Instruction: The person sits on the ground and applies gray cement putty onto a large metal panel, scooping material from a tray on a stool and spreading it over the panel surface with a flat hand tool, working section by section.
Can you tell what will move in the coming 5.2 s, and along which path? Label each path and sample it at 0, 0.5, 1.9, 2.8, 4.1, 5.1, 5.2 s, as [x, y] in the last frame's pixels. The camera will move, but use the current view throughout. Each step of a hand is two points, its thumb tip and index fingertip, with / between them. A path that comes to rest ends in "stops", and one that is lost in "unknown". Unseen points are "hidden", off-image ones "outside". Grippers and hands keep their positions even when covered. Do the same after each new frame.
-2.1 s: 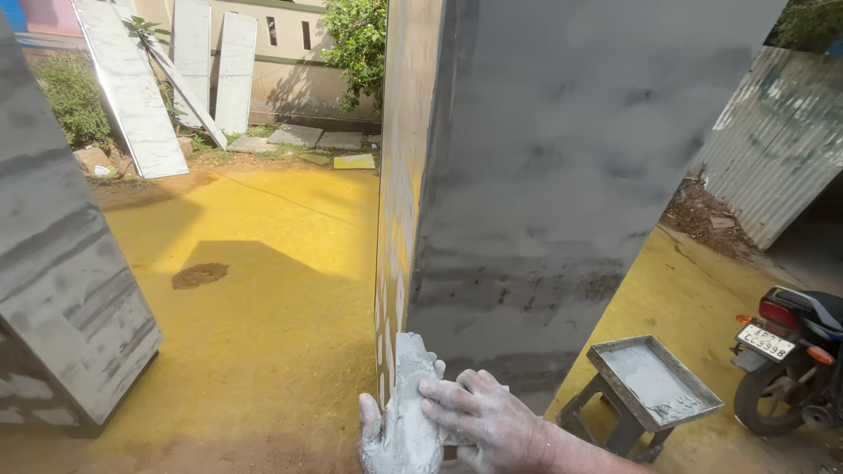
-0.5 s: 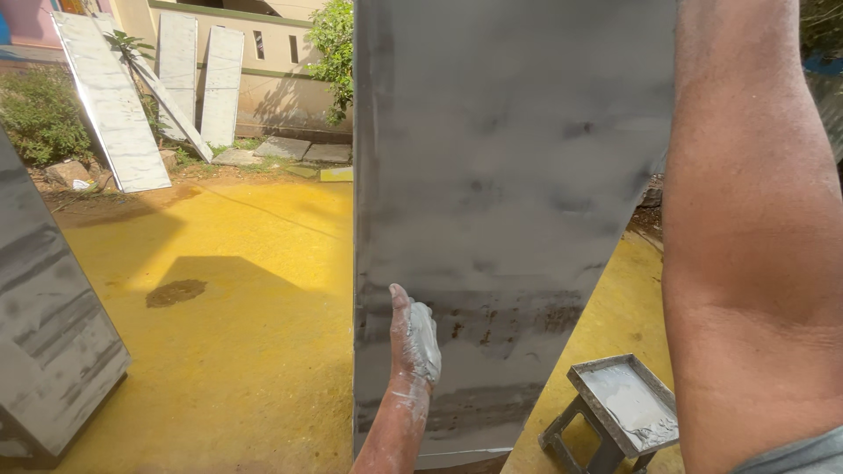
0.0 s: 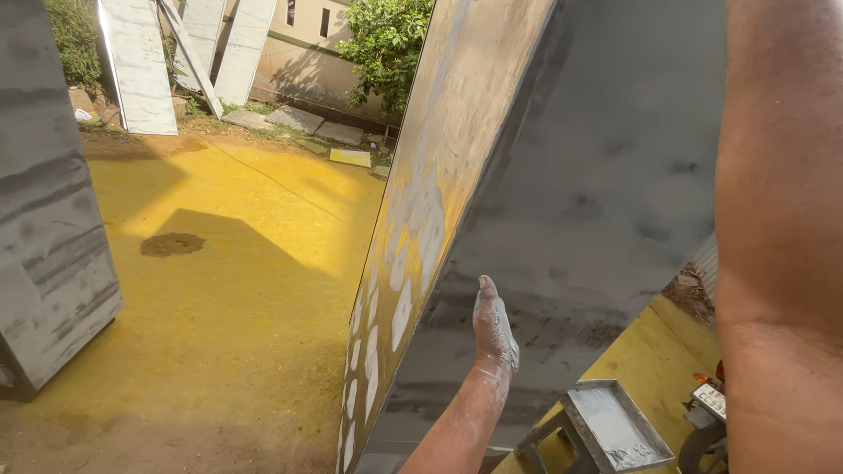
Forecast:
flat metal putty scraper: hidden [542, 155] [486, 290] outside [557, 374] outside outside
left hand: [483, 271]/[485, 277] [347, 315]/[382, 292] [309, 374]/[333, 367] [276, 444]/[299, 441] outside [340, 467]/[404, 457] [350, 465]/[401, 457]

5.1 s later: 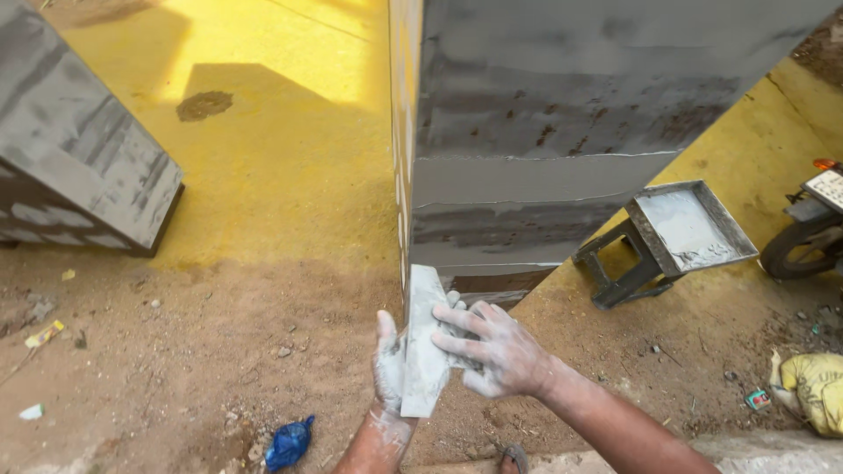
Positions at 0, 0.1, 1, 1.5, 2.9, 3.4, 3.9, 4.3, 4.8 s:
flat metal putty scraper: [425, 340] [434, 360] [438, 181] [533, 186] [579, 371] [556, 339] [604, 184] [667, 256] [519, 376]
left hand: [373, 313]/[440, 298] [386, 309]/[441, 294] [375, 317]/[419, 307] [430, 301]/[461, 301] [473, 271]/[509, 262] [517, 304]/[564, 293] [487, 277]/[519, 256] [518, 317]/[525, 297] [458, 309]/[491, 308]
right hand: [467, 367]/[434, 335] [480, 391]/[444, 363] [467, 227]/[439, 203] [559, 230]/[534, 204] [625, 394]/[594, 345] [601, 381]/[576, 345] [641, 230]/[616, 208] [675, 290]/[668, 246] [560, 378]/[510, 362]

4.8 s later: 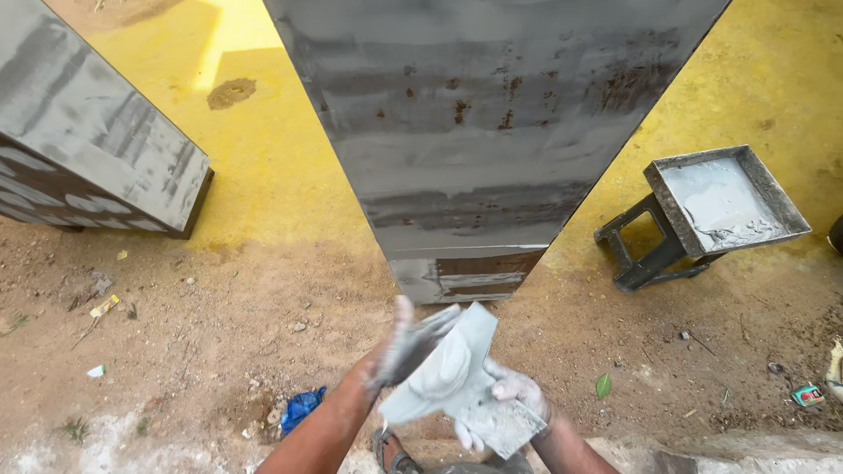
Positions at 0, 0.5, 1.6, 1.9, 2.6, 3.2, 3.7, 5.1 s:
flat metal putty scraper: [458, 375] [597, 162] [353, 378] [398, 209] [480, 168] [659, 148] [483, 381] hidden
left hand: [390, 306]/[446, 301] [201, 369]/[272, 343] [278, 294]/[339, 271] [208, 306]/[272, 271] [334, 316]/[384, 308] [396, 327]/[437, 319] [437, 306]/[482, 289] [233, 341]/[298, 313]
right hand: [498, 380]/[453, 360] [577, 166]/[601, 151] [398, 385]/[354, 375] [434, 245]/[395, 228] [503, 214]/[479, 189] [680, 195]/[658, 175] [511, 390]/[474, 357] unknown

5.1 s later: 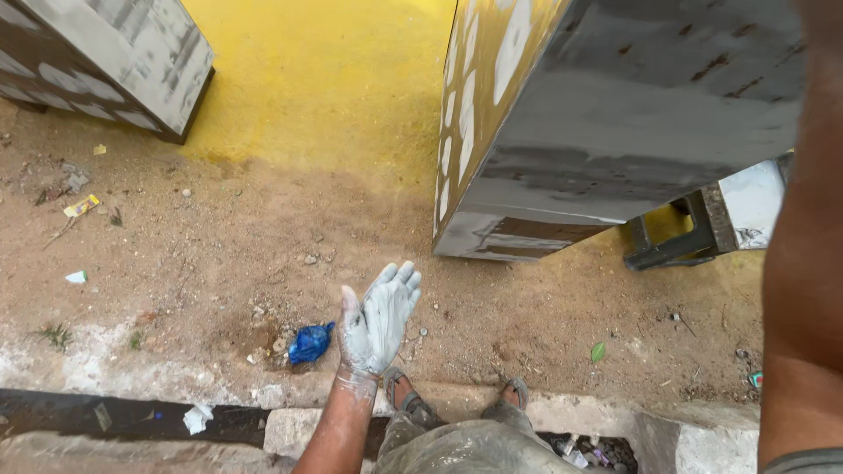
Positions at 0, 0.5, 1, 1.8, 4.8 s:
flat metal putty scraper: hidden [438, 252] [459, 308] [509, 303] [530, 254]
left hand: [340, 284]/[397, 261] [306, 329]/[343, 310] [430, 282]/[452, 279] [430, 207]/[441, 213] [460, 268]/[480, 256]

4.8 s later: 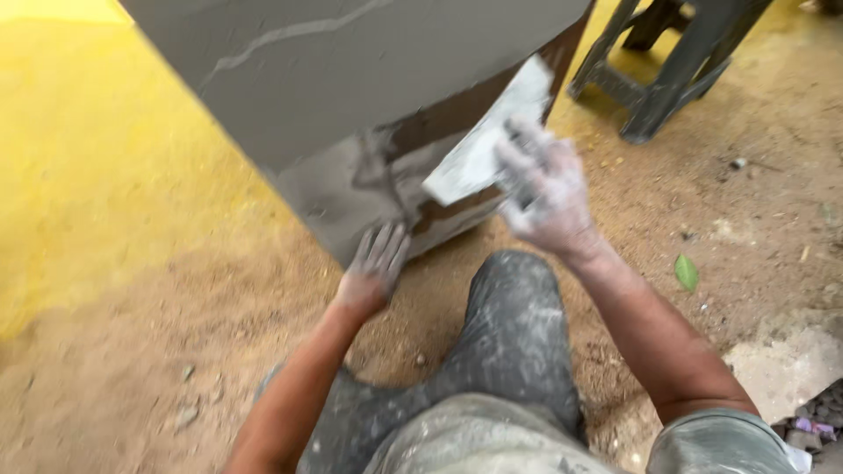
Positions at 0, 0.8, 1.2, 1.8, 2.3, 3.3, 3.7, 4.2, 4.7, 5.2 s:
flat metal putty scraper: [490, 138] [422, 214] [365, 139] outside outside [437, 202] [401, 267] [431, 303] [527, 149] [344, 154]
left hand: [398, 267]/[417, 223] [361, 221]/[430, 178] [185, 281]/[251, 194] [422, 172]/[480, 166] [331, 230]/[386, 212] [298, 267]/[377, 214] [314, 262]/[382, 228] [368, 284]/[424, 249] [334, 270]/[372, 267] [361, 248]/[410, 248]
right hand: [510, 193]/[496, 138] [476, 252]/[444, 228] [437, 154]/[386, 154] [428, 19]/outside outside [471, 255]/[439, 221] [442, 295]/[412, 286] [450, 328]/[422, 304] [566, 148]/[538, 151] [282, 166]/[362, 117]

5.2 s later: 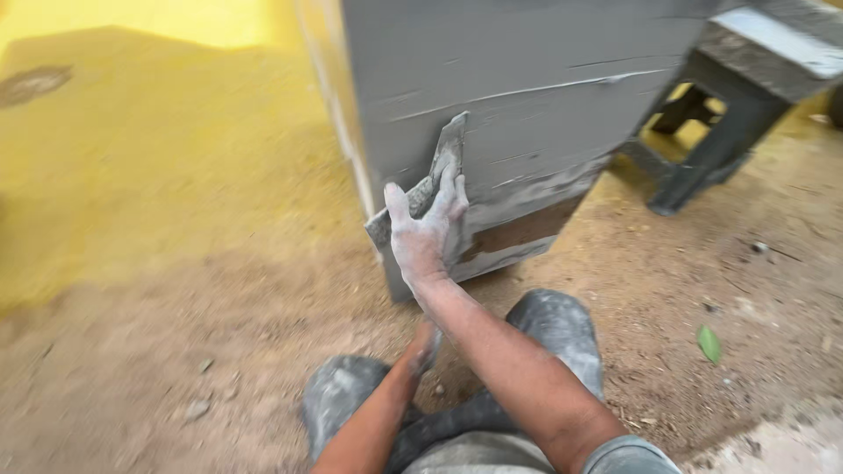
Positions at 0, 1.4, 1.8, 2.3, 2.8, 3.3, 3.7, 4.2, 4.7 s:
flat metal putty scraper: [439, 178] [635, 218] [712, 106] [562, 276] [451, 141] [410, 93] [693, 46] [670, 192] [501, 347]
left hand: [426, 267]/[461, 277] [421, 227]/[460, 211] [415, 273]/[449, 265] [459, 209]/[545, 173] [381, 284]/[435, 261] [474, 252]/[526, 257] [392, 274]/[447, 264] [463, 244]/[500, 218] [403, 235]/[504, 227]
right hand: [385, 180]/[459, 149] [628, 223]/[633, 198] [709, 107]/[712, 77] [573, 305]/[548, 299] [496, 190]/[462, 159] [480, 139]/[435, 117] [721, 107]/[691, 70] [670, 230]/[672, 182] [531, 345]/[489, 339]

